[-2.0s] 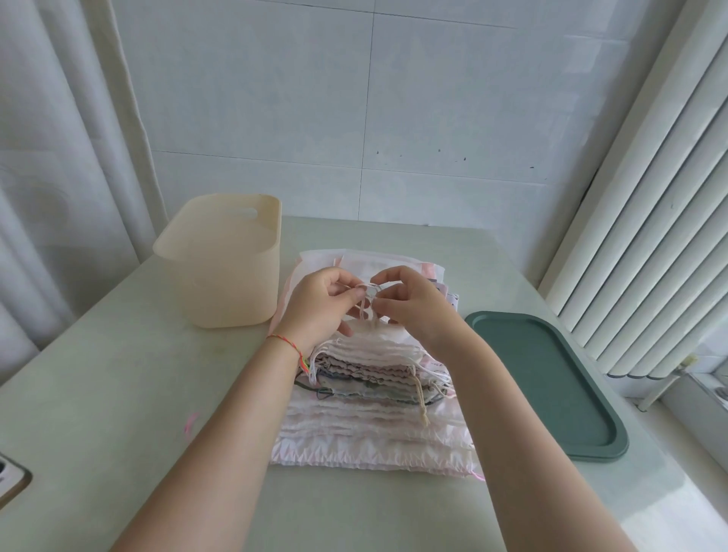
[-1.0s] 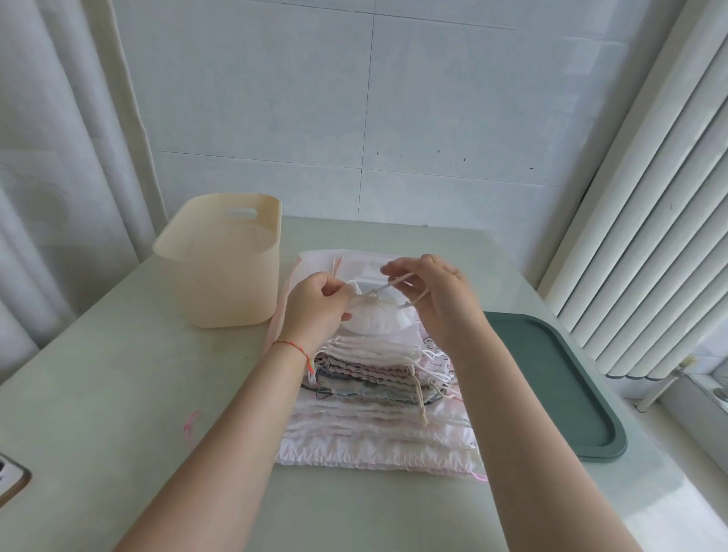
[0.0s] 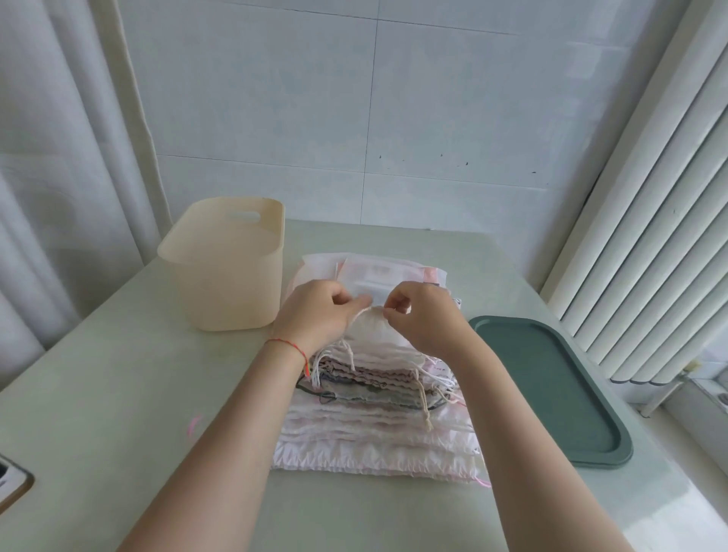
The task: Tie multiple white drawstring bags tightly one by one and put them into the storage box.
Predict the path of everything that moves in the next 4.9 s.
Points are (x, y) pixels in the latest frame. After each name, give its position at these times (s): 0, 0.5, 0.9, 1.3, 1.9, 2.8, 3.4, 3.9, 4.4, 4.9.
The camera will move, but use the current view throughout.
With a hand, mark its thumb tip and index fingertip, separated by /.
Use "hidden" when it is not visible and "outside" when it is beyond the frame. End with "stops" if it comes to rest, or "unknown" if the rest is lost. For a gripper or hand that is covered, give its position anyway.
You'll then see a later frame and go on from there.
white drawstring bag with black cable: (371, 326) (382, 307) (373, 305) (376, 316) (371, 333) (373, 333) (368, 333) (368, 332) (375, 338) (375, 336)
left hand: (370, 292)/(347, 318) (354, 292)/(369, 300) (334, 279)/(332, 305) (368, 291)/(370, 312) (374, 289)/(380, 298) (362, 295)/(372, 314) (367, 296)/(358, 287) (374, 304)/(362, 292) (374, 309)/(371, 296) (380, 304)/(375, 294)
right hand: (389, 305)/(388, 308) (401, 282)/(399, 286) (408, 282)/(406, 285) (388, 292)/(388, 293) (374, 313)/(388, 314) (371, 302)/(368, 300) (366, 312)/(381, 304) (379, 295)/(371, 294) (386, 307)/(378, 304) (380, 303)/(390, 312)

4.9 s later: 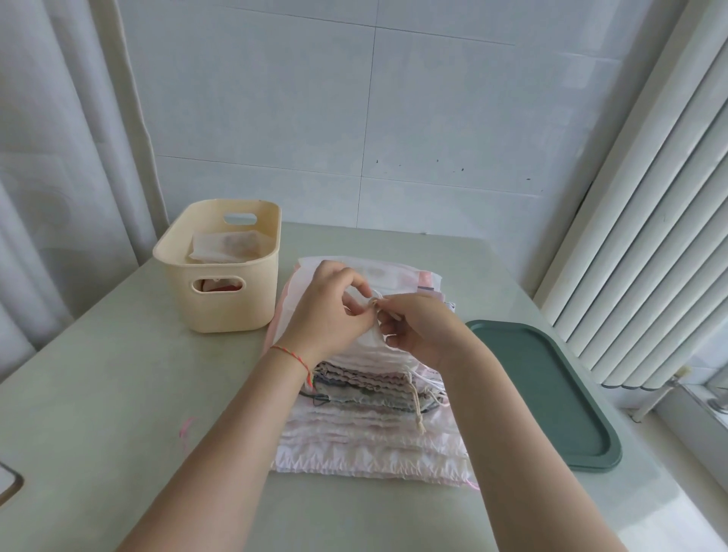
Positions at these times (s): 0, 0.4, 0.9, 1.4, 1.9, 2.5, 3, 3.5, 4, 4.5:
white drawstring bag with black cable: (369, 339) (370, 335) (377, 327) (373, 331) (369, 323) (376, 282) (368, 315) (377, 234) (365, 328) (369, 329)
left hand: (374, 307)/(370, 297) (371, 309)/(364, 313) (360, 297)/(358, 309) (354, 312)/(358, 310) (341, 298)/(344, 311) (323, 222)/(333, 210) (327, 295)/(335, 291) (327, 194)/(344, 185) (318, 320)/(329, 311) (351, 319)/(330, 320)
right hand: (374, 306)/(384, 315) (375, 311)/(369, 311) (406, 295)/(399, 296) (405, 297)/(399, 299) (398, 322)/(404, 329) (410, 221)/(410, 231) (404, 293)/(405, 306) (422, 195)/(421, 207) (406, 323)/(407, 333) (401, 331)/(402, 323)

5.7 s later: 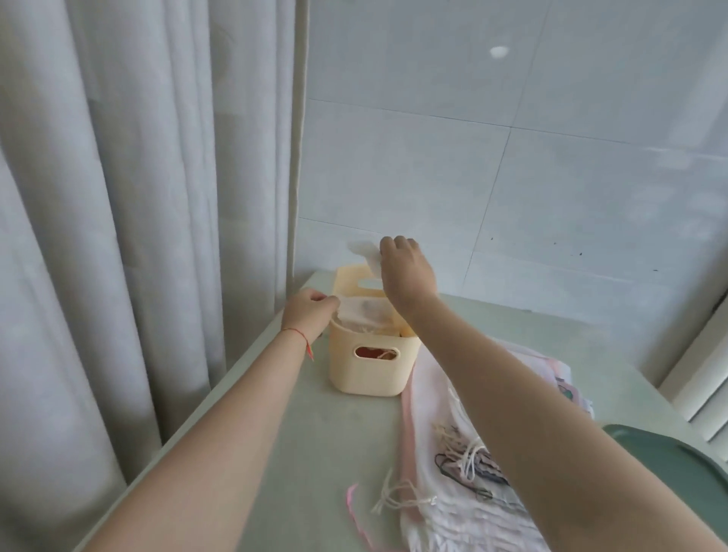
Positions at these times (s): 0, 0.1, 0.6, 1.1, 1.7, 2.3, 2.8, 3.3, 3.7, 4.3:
white drawstring bag with black cable: (369, 255) (360, 275) (378, 310) stops
white drawstring bag with pale square item: (466, 412) (466, 412) (466, 412) (480, 397) (469, 371) (464, 368) (478, 370) (468, 381) (466, 403) (478, 396)
left hand: (335, 301)/(333, 305) (335, 298)/(332, 300) (342, 274)/(345, 274) (480, 400)/(478, 412) (490, 370)/(490, 385) (457, 364)/(463, 397) (488, 363)/(497, 382) (477, 367)/(488, 376) (517, 354)/(520, 392) (504, 394)/(508, 404)
right hand: (401, 265)/(389, 258) (389, 276)/(373, 267) (412, 289)/(393, 289) (566, 431)/(594, 446) (555, 379)/(557, 393) (582, 395)/(608, 413) (589, 373)/(586, 383) (568, 381)/(553, 400) (514, 402)/(509, 384) (552, 367)/(545, 385)

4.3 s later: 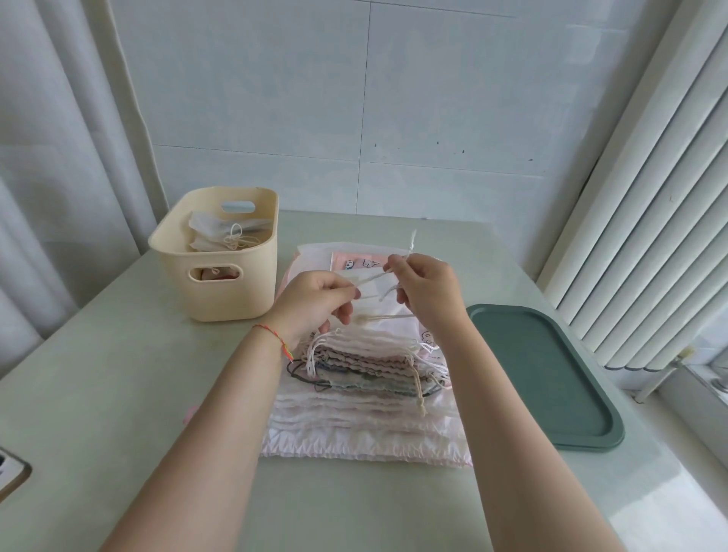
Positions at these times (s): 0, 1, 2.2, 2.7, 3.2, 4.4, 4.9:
white drawstring bag with pale square item: (373, 305) (382, 305) (365, 316) (368, 316) (370, 315) (362, 301) (359, 300)
left hand: (351, 291)/(356, 300) (373, 289)/(377, 305) (367, 298)/(368, 283) (362, 284)/(364, 280) (362, 280)/(363, 282) (341, 281)/(336, 288) (328, 240)/(340, 275)
right hand: (391, 256)/(388, 275) (389, 251)/(381, 237) (372, 297)/(369, 278) (371, 292)/(373, 273) (378, 292)/(372, 275) (367, 303)/(378, 298) (377, 293)/(383, 292)

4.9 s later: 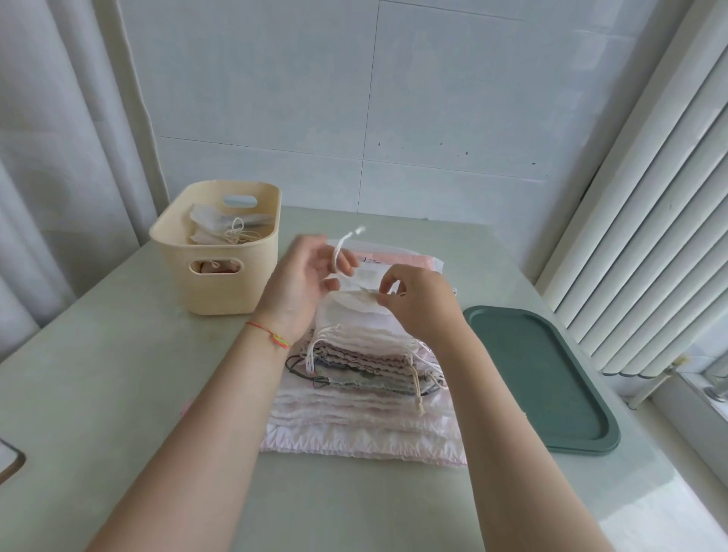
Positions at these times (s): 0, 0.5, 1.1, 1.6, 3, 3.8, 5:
white drawstring bag with pale square item: (359, 298) (370, 302) (366, 311) (383, 306) (370, 312) (365, 316) (374, 317)
left hand: (331, 236)/(343, 271) (366, 289)/(360, 308) (363, 272)/(372, 276) (375, 283)/(375, 301) (354, 277)/(363, 281) (366, 281)/(356, 278) (375, 286)/(366, 287)
right hand: (378, 291)/(384, 290) (375, 287)/(384, 288) (380, 292)/(370, 292) (383, 241)/(379, 209) (381, 295)/(386, 282) (372, 283)/(375, 279) (376, 286)/(371, 292)

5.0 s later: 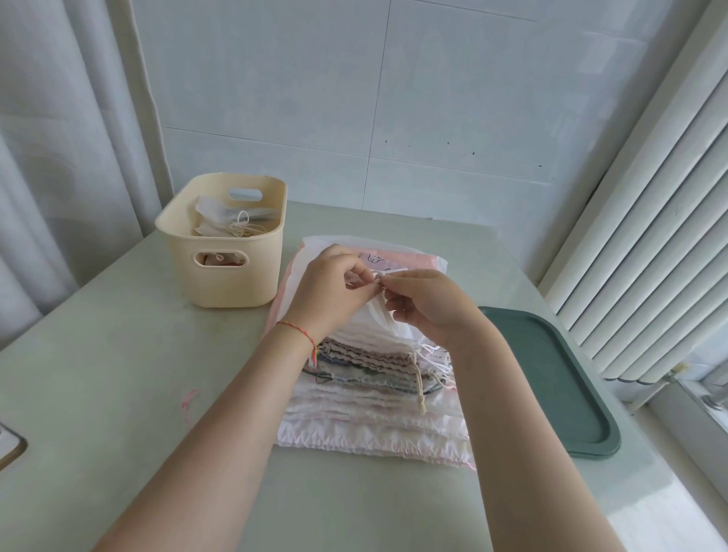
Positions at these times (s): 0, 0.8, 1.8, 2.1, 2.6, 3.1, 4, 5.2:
white drawstring bag with pale square item: (378, 314) (380, 302) (359, 297) (361, 286) (332, 261) (207, 183) (229, 202) (229, 202)
left hand: (380, 283)/(371, 284) (356, 291)/(363, 273) (314, 292)/(323, 272) (328, 245)/(335, 251) (331, 226)/(328, 216) (172, 201)/(168, 183) (315, 261)/(313, 274) (347, 276)/(338, 293)
right hand: (381, 284)/(376, 289) (412, 265)/(405, 269) (405, 290)/(393, 289) (389, 281)/(393, 268) (352, 235)/(352, 230) (252, 171)/(234, 163) (341, 276)/(341, 283) (380, 286)/(403, 293)

